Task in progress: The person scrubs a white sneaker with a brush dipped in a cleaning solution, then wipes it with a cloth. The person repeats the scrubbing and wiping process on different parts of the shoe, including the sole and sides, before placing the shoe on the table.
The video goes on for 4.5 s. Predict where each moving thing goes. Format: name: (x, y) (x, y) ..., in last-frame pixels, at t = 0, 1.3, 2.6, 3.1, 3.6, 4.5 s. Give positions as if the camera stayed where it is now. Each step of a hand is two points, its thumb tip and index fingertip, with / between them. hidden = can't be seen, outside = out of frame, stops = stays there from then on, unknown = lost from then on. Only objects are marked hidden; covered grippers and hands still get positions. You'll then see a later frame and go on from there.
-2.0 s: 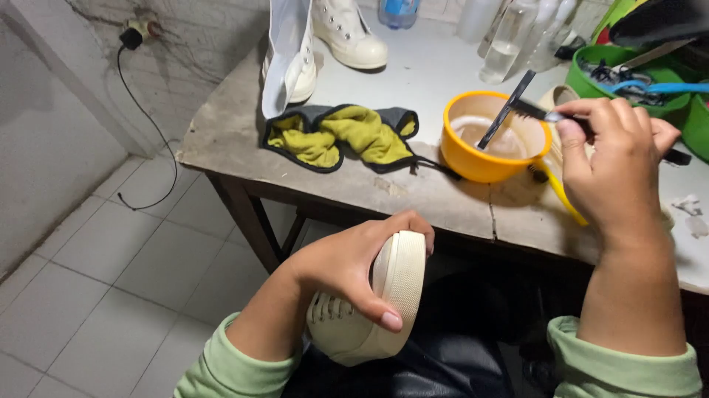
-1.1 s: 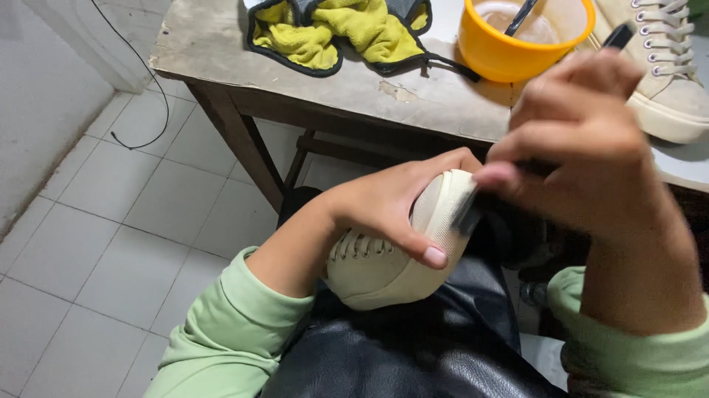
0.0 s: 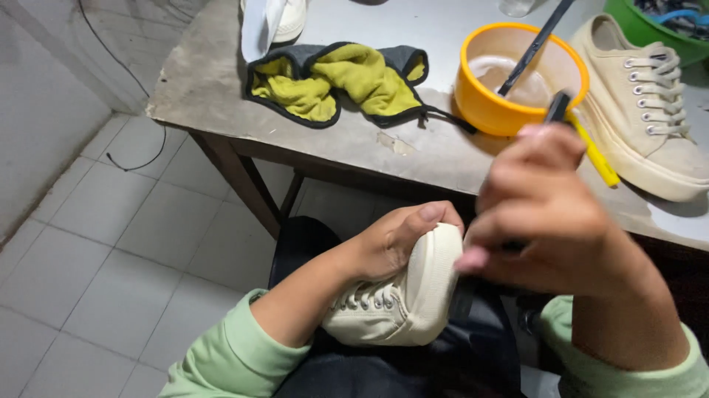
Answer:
cream low-top sneaker: (393, 296) (415, 311) (411, 309) (416, 312) (411, 312) (403, 310)
black scrubbing brush: (512, 216) (541, 156) (515, 183) (534, 145) (517, 196) (511, 225)
left hand: (439, 206)/(453, 244) (461, 215)/(456, 252) (453, 216)/(449, 247) (461, 223)/(473, 261) (455, 223)/(486, 234) (454, 220)/(465, 256)
right hand: (457, 268)/(482, 249) (485, 191)/(515, 186) (453, 228)/(491, 227) (473, 178)/(503, 181) (454, 232)/(495, 230) (465, 268)/(488, 257)

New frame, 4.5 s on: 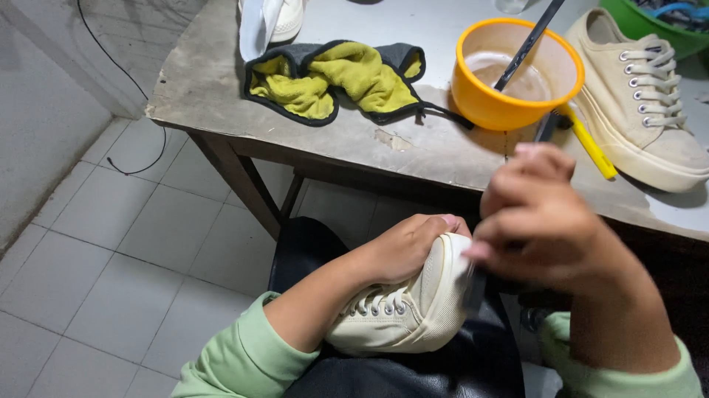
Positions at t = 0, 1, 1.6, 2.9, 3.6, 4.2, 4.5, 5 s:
cream low-top sneaker: (404, 307) (402, 302) (407, 307) (395, 316) outside (351, 321) (346, 310) (347, 309)
black scrubbing brush: (510, 219) (547, 156) (558, 168) (501, 258) (463, 395) (414, 286) (399, 275) (395, 293)
left hand: (453, 216)/(465, 252) (445, 215)/(458, 248) (456, 220)/(463, 256) (419, 229)/(472, 156) (414, 332)/(425, 367) (389, 265)/(363, 285) (378, 259)/(358, 271) (381, 257)/(370, 279)
right hand: (464, 263)/(487, 251) (482, 189)/(501, 181) (498, 190)/(519, 191) (447, 289)/(436, 231) outside/(414, 373) (371, 293)/(396, 301) (361, 279)/(388, 288) (355, 304)/(376, 303)

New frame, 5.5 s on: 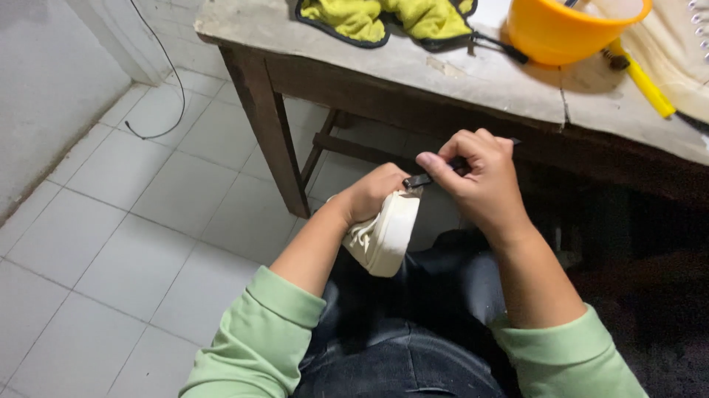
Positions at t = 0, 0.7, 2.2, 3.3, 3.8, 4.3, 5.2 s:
cream low-top sneaker: (380, 234) (381, 240) (386, 249) stops
black scrubbing brush: (456, 166) (466, 192) (463, 201) (469, 189) (481, 178) (465, 201) (471, 208)
left hand: (413, 186)/(399, 206) (416, 194)/(403, 217) (426, 202)/(409, 216) (422, 202)/(400, 212) (426, 200)/(404, 218) (419, 196)/(398, 213) (416, 204)/(398, 219)
right hand: (421, 160)/(442, 171) (427, 181)/(450, 201) (417, 205)/(448, 221) (442, 170)/(452, 196) (447, 162)/(464, 183) (433, 192)/(451, 209) (437, 195)/(457, 219)

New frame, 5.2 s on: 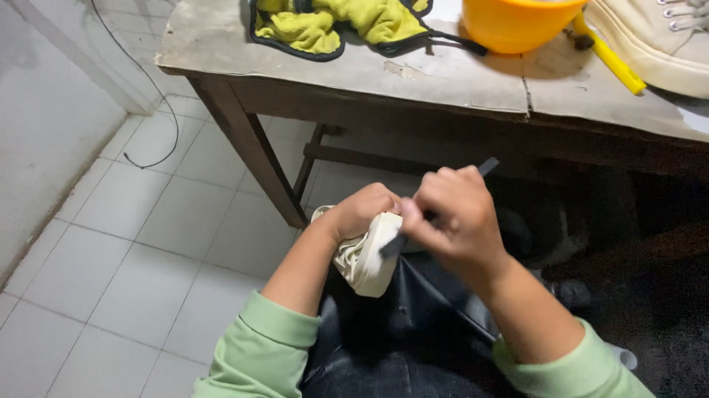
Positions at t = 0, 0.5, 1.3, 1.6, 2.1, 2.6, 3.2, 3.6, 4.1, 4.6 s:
cream low-top sneaker: (367, 256) (367, 260) (368, 265) (360, 255) (375, 224) (373, 168) (363, 177) (363, 181) (368, 198) (355, 197)
black scrubbing brush: (434, 212) (443, 214) (435, 198) (436, 199) (480, 122) outside outside stops
yellow-green and grey cloth: (339, 23) (339, 23) (339, 23) (339, 23) (339, 23) (339, 23) outside (424, 142) (421, 153) (453, 151)
left hand: (394, 209)/(380, 226) (402, 216)/(384, 232) (396, 213)/(389, 230) (390, 207)/(390, 227) (406, 163)/(406, 196) (370, 94)/(373, 117) (353, 106)/(373, 125) (361, 100)/(349, 137) (374, 109)/(363, 153) (379, 125)/(385, 169)
right hand: (399, 202)/(424, 224) (407, 204)/(431, 223) (404, 185)/(424, 202) (404, 184)/(421, 202) (440, 108)/(454, 128) outside outside (409, 111)/(381, 107) (409, 107)/(370, 99) (523, 96)/(497, 116)

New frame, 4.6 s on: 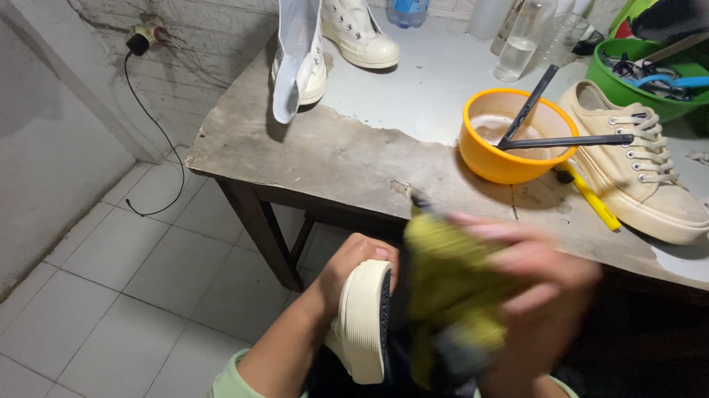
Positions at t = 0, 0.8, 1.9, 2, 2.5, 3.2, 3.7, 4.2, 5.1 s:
cream low-top sneaker: (361, 321) (332, 340) (398, 362) (422, 353) (470, 329) (487, 307) (478, 307) (443, 326) (424, 311)
black scrubbing brush: (566, 142) (566, 142) (566, 142) (566, 142) (566, 142) (581, 128) (591, 134) (569, 150) (604, 167)
yellow-green and grey cloth: (454, 293) (396, 146) (387, 175) stops
left hand: (387, 254)/(390, 292) (370, 268)/(369, 308) (393, 307)/(392, 274) (401, 358)/(414, 281) outside/(476, 225) (525, 369)/(492, 207) (512, 377)/(480, 212) outside/(445, 226) (441, 384)/(427, 233)
right hand: (516, 291)/(494, 290) (452, 92)/(493, 14) outside/(433, 329) outside/(466, 314) (540, 360)/(503, 233) (572, 133)/(568, 133) (585, 143)/(579, 134) (560, 158)/(560, 143) (593, 173)/(590, 158)

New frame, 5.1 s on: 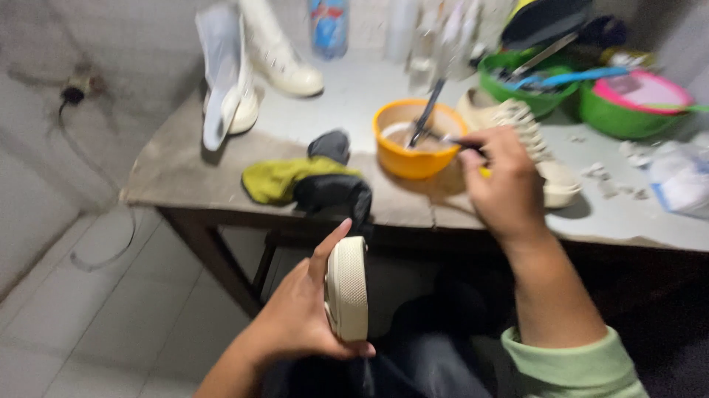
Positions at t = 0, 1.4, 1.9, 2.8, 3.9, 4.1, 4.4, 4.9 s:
cream low-top sneaker: (347, 292) (309, 362) (323, 354) (341, 367) (350, 385) (350, 387) (351, 394) (339, 394)
black scrubbing brush: (474, 147) (356, 328) (389, 332) (398, 328) (398, 374) (409, 370) (410, 378) (394, 318)
left hand: (369, 356)/(343, 223) (303, 310)/(274, 295) (298, 308)/(293, 283) (329, 317)/(317, 297) (335, 330)/(320, 317) (334, 331)/(324, 319) (336, 332)/(327, 322) (319, 334)/(310, 324)
right hand: (469, 153)/(465, 142) (323, 378)/(331, 337) (370, 327)/(381, 341) (365, 346)/(386, 342) outside/(389, 390) (375, 378)/(398, 383) (374, 386)/(397, 388) (365, 329)/(383, 330)

